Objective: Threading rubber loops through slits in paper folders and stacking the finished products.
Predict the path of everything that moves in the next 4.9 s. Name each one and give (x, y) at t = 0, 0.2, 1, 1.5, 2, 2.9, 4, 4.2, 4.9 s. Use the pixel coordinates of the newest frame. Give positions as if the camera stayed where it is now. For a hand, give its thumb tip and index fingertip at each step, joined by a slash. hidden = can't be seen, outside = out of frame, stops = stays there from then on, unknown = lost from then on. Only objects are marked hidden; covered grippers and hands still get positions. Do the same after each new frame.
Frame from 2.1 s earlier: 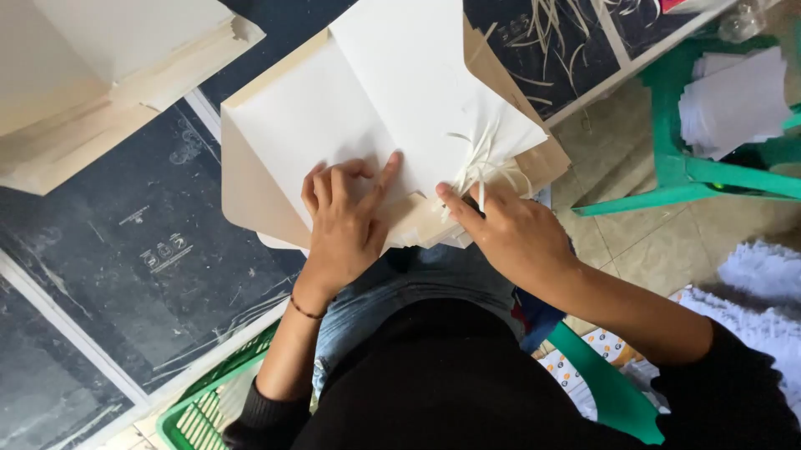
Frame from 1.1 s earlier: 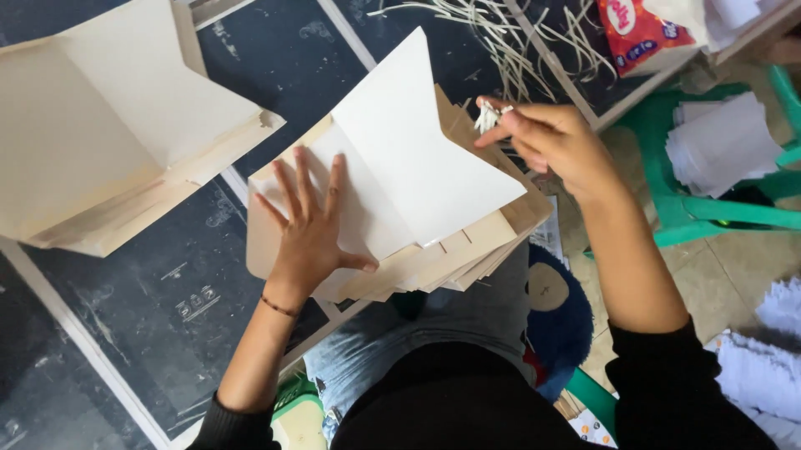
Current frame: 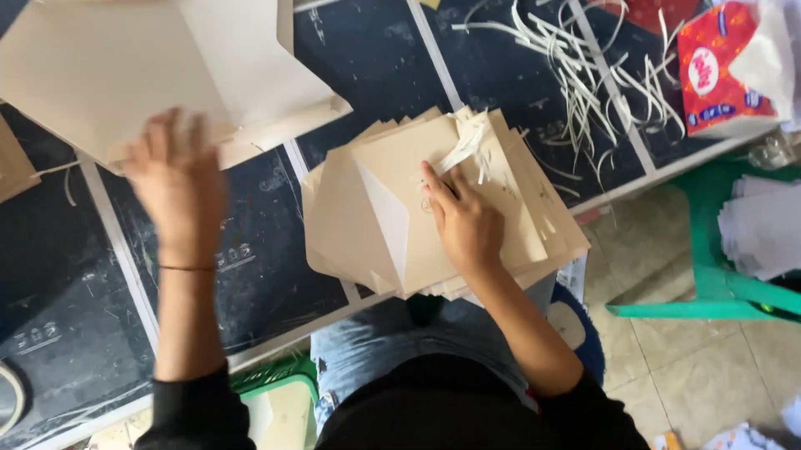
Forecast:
bunch of white paper strips with small dark tool: (466, 150) (468, 150) (662, 80) (453, 80) (519, 171) (587, 108) (466, 157) (464, 172) (578, 98)
beige paper folder with white inside: (169, 69) (199, 72) (445, 182) (429, 182) (425, 175) (432, 189) (432, 216) (450, 228) hidden
beige paper folder with white inside: hidden hidden (273, 80) (273, 80) (273, 80) (273, 80) (215, 60) (365, 145) (447, 186)
left hand: (200, 144)/(199, 117) (201, 150)/(200, 148) (452, 259)/(443, 240) (460, 247)/(450, 205) (456, 244)/(444, 205) (420, 265)/(411, 155) (196, 117)/(186, 137) (351, 249)/(385, 190) (450, 258)/(454, 235)
right hand: (428, 191)/(427, 165) (436, 188)/(432, 165) (613, 97)/(622, 62) (443, 132)/(426, 107) (493, 207)/(476, 197) (591, 114)/(594, 101) (432, 197)/(430, 168) (438, 204)/(432, 189) (528, 157)/(520, 115)

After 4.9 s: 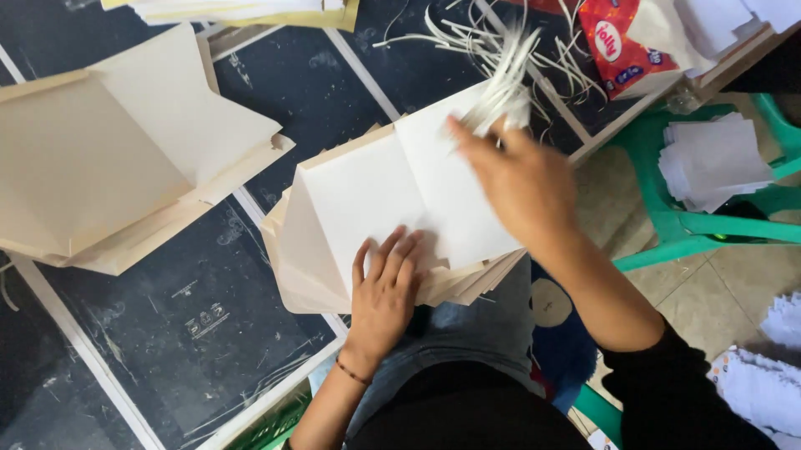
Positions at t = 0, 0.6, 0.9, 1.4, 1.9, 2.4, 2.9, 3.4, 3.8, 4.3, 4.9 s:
bunch of white paper strips with small dark tool: (498, 94) (433, 85) (488, 104) (493, 214) (496, 195) (512, 123) (427, 136) (413, 147) (415, 152) (572, 35) (396, 90)
beige paper folder with white inside: (400, 200) (391, 190) (394, 189) (396, 185) (401, 182) (403, 184) (385, 211) (371, 220) (386, 241) hidden hidden
beige paper folder with white inside: (125, 144) (125, 144) (125, 144) (125, 144) (125, 144) (125, 144) (125, 144) (137, 124) (313, 133) (396, 192) (377, 200)
left hand: (421, 267)/(420, 244) (423, 263)/(423, 221) (430, 258)/(412, 213) (427, 245)/(415, 211) (408, 266)/(422, 216) (410, 272)/(369, 167) (381, 246)/(374, 206) (158, 205)/(141, 192) (297, 266)/(285, 223) (409, 268)/(397, 242) (422, 257)/(413, 219)
right hand: (469, 156)/(451, 120) (413, 130)/(391, 111) (476, 146)/(448, 120) (508, 251)/(461, 235) (506, 237)/(468, 213) (530, 131)/(511, 129) (397, 194)/(379, 165) (401, 192)/(385, 167) (393, 197)/(383, 169) (524, 83)/(521, 39) (381, 136)/(365, 119)

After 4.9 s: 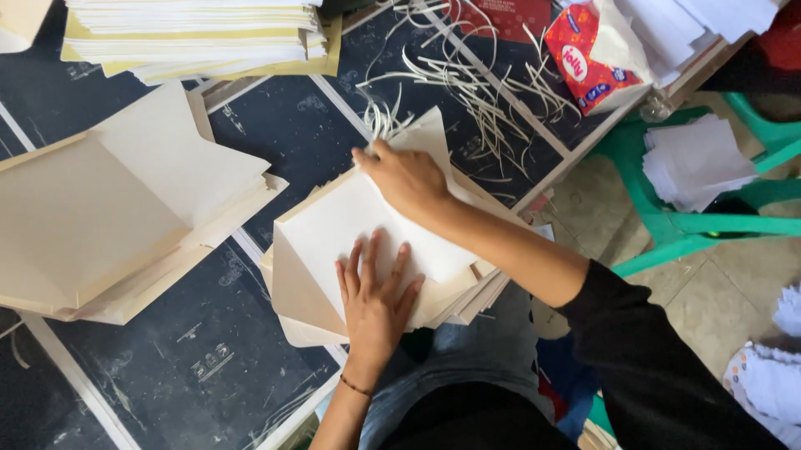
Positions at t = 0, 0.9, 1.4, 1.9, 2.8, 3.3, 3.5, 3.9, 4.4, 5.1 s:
bunch of white paper strips with small dark tool: (382, 125) (486, 226) (488, 246) (644, 115) (420, 180) (419, 181) (421, 180) (461, 140) (536, 65) (438, 164)
beige paper folder with white inside: (369, 231) (383, 220) (387, 218) (405, 208) (372, 233) (380, 246) (366, 257) hidden hidden hidden
beige paper folder with white inside: (119, 200) (119, 200) (119, 200) (119, 200) (119, 200) (119, 200) (229, 209) (374, 221) (379, 224) (371, 232)
left hand: (419, 280)/(408, 244) (429, 266)/(413, 236) (427, 264)/(413, 236) (402, 294)/(418, 245) (357, 264)/(356, 228) unknown
right hand: (371, 169)/(355, 154) (484, 267)/(456, 249) (487, 276)/(457, 261) (604, 154)/(600, 122) (402, 226)/(392, 203) (412, 224)/(389, 204) (395, 227)/(386, 205) (400, 210)/(406, 199) (489, 131)/(469, 95) (416, 212)/(407, 201)

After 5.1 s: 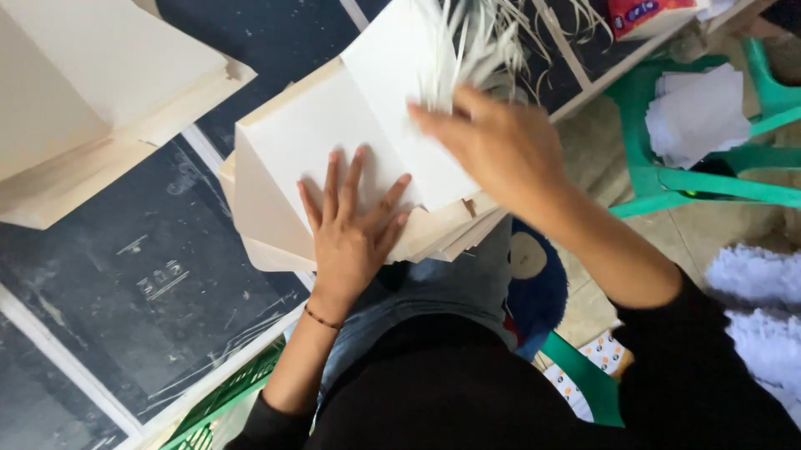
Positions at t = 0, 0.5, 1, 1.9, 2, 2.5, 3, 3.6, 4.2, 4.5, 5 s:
bunch of white paper strips with small dark tool: (461, 63) (475, 167) (509, 46) (399, 99) (401, 95) (418, 75) (439, 51) (461, 122) (474, 166) outside (412, 80)
beige paper folder with white inside: (363, 144) (370, 141) (378, 136) (356, 170) (355, 169) hidden hidden hidden hidden hidden hidden
beige paper folder with white inside: (75, 87) (75, 87) (75, 87) (75, 87) outside (358, 126) (365, 135) (351, 144) (359, 151) (356, 156) (341, 177)
left hand: (405, 211)/(405, 174) (405, 212)/(407, 174) (394, 232)/(330, 117) (99, 151)/(71, 128) (97, 142)/(46, 129) (353, 234)/(353, 225) (395, 229)/(391, 188) (405, 211)/(394, 178) (370, 239)/(398, 186) (380, 241)/(341, 127) (384, 225)/(358, 130)
right hand: (423, 124)/(413, 109) (477, 212)/(439, 196) (534, 51)/(515, 58) (386, 141)/(362, 119) (391, 142)/(365, 119) (399, 147)/(393, 139) (410, 118)/(390, 90) (434, 171)/(421, 150) (463, 206)/(438, 187) (589, 17)/(572, 25) (385, 152)/(362, 122)

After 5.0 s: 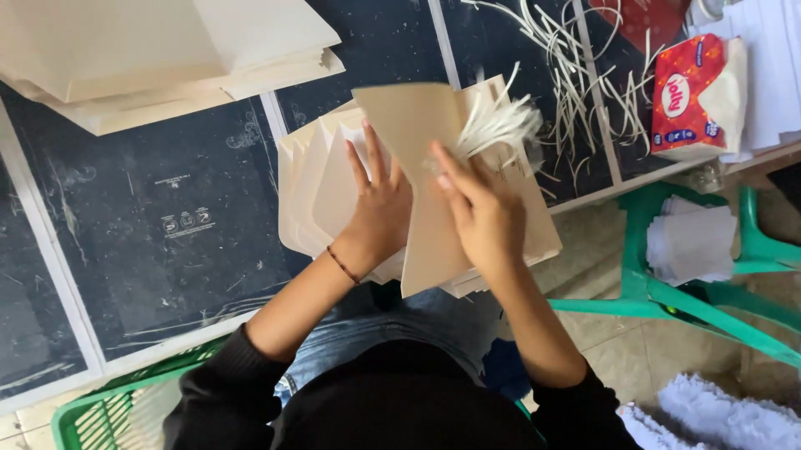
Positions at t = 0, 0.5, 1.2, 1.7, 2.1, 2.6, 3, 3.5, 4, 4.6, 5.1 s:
bunch of white paper strips with small dark tool: (493, 127) (472, 136) (555, 103) (516, 107) (507, 89) (522, 224) (737, 124) (535, 107) (475, 136) (471, 135) (745, 67)
beige paper folder with white inside: (175, 37) (157, 21) (421, 167) (407, 167) (417, 160) (422, 167) (430, 165) (410, 189) (402, 193) (419, 217) hidden
beige paper folder with white inside: hidden hidden outside outside outside outside outside outside outside (379, 84) (448, 163)
left hand: (406, 245)/(416, 153) (235, 104)/(240, 79) (443, 244)/(429, 247) (444, 246)/(460, 195) (444, 240)/(451, 193) (447, 241)/(452, 192) (413, 246)/(453, 199) (415, 260)/(415, 167) (288, 130)/(302, 108) (350, 198)/(343, 177) (436, 238)/(449, 209)
right hand: (445, 180)/(436, 148) (426, 180)/(424, 155) (524, 168)/(527, 139) (463, 143)/(455, 119) (489, 105)/(484, 86) (492, 262)/(480, 237) (655, 136)/(667, 130) (479, 169)/(472, 142) (428, 177)/(432, 146) (435, 180)/(438, 157) (634, 99)/(659, 55)

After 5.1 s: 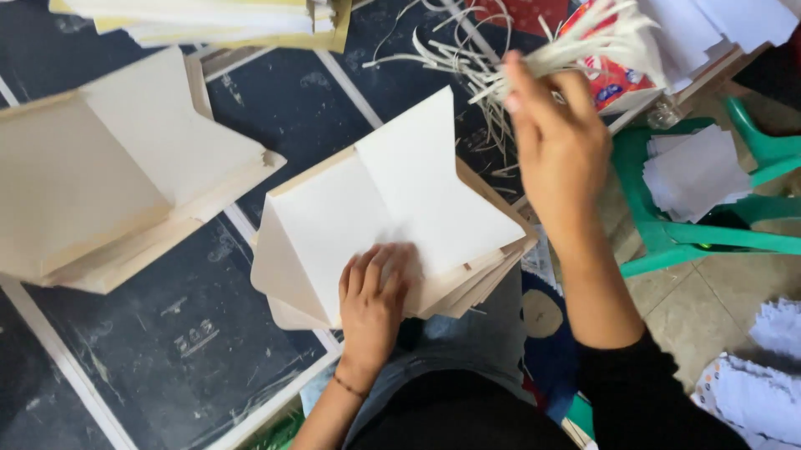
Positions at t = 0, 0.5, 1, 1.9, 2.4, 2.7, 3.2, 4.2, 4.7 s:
bunch of white paper strips with small dark tool: (569, 50) (413, 86) (471, 226) (473, 224) (489, 150) (442, 140) (411, 171) (411, 170) (564, 76)
beige paper folder with white inside: (376, 212) (360, 218) (368, 214) (385, 213) (388, 207) (383, 225) (370, 239) (367, 243) hidden
beige paper folder with white inside: (113, 162) (113, 162) (113, 162) (113, 162) (113, 162) (113, 162) (113, 162) (89, 166) (380, 219)
left hand: (407, 272)/(405, 245) (409, 271)/(406, 237) (411, 260)/(413, 233) (383, 299)/(419, 243) (399, 293)/(356, 184) (396, 286)/(376, 216) (290, 231)/(287, 212) (108, 240)/(109, 225) (418, 283)/(408, 254)
right hand: (504, 103)/(497, 68) (371, 118)/(389, 131) (472, 263)/(440, 251) (459, 269)/(447, 248) (502, 142)/(487, 165) (413, 202)/(393, 184) (387, 223)/(375, 199) (384, 225)/(377, 196) (511, 127)/(506, 88)

